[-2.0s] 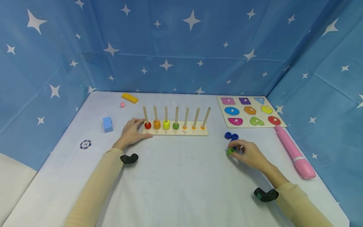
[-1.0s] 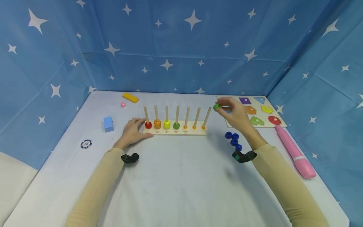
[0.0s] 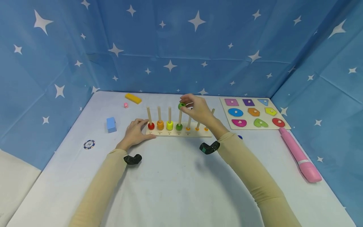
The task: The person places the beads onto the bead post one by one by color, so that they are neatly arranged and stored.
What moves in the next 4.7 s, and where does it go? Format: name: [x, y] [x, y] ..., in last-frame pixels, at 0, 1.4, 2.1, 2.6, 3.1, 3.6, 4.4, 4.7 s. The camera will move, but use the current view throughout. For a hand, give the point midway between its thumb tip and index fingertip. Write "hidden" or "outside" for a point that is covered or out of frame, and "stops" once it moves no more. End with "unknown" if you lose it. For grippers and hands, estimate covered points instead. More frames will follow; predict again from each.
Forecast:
green bead: [181, 106] [179, 123] stops
blue bead: [242, 150] [242, 150] [244, 151] [245, 141] [236, 120] [212, 103] [192, 108] [192, 108]
right hand: [183, 103] [243, 130] [246, 150] [245, 141] [238, 120] [215, 102] [193, 107] [194, 106]

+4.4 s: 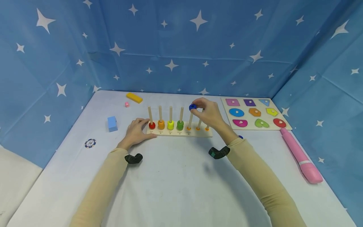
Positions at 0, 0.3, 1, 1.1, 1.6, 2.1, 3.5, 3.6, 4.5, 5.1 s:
blue bead: [193, 108] [193, 107] [189, 128] stops
blue bead: [240, 139] [240, 139] [240, 139] [240, 139] [240, 139] [240, 139] [225, 109] [221, 106] [193, 107] [190, 124]
right hand: [194, 106] [195, 106] [207, 101] [215, 100] [236, 117] [246, 133] [229, 106] [224, 104] [196, 105] [198, 104]

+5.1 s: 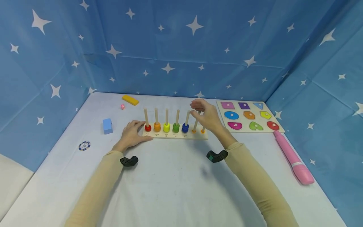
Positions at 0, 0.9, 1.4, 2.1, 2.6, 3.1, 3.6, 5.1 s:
blue bead: [232, 146] [232, 146] [230, 146] [230, 143] [223, 119] [201, 106] [190, 109] [187, 123]
right hand: [194, 106] [230, 126] [233, 144] [233, 141] [226, 118] [203, 105] [191, 106] [220, 108]

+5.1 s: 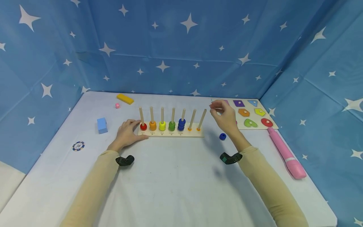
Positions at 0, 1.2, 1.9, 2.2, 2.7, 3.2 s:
blue bead: [222, 136] [222, 136] [216, 109] [200, 104] [185, 106] [181, 117]
right hand: [215, 106] [226, 135] [220, 107] [203, 102] [187, 104] [187, 104]

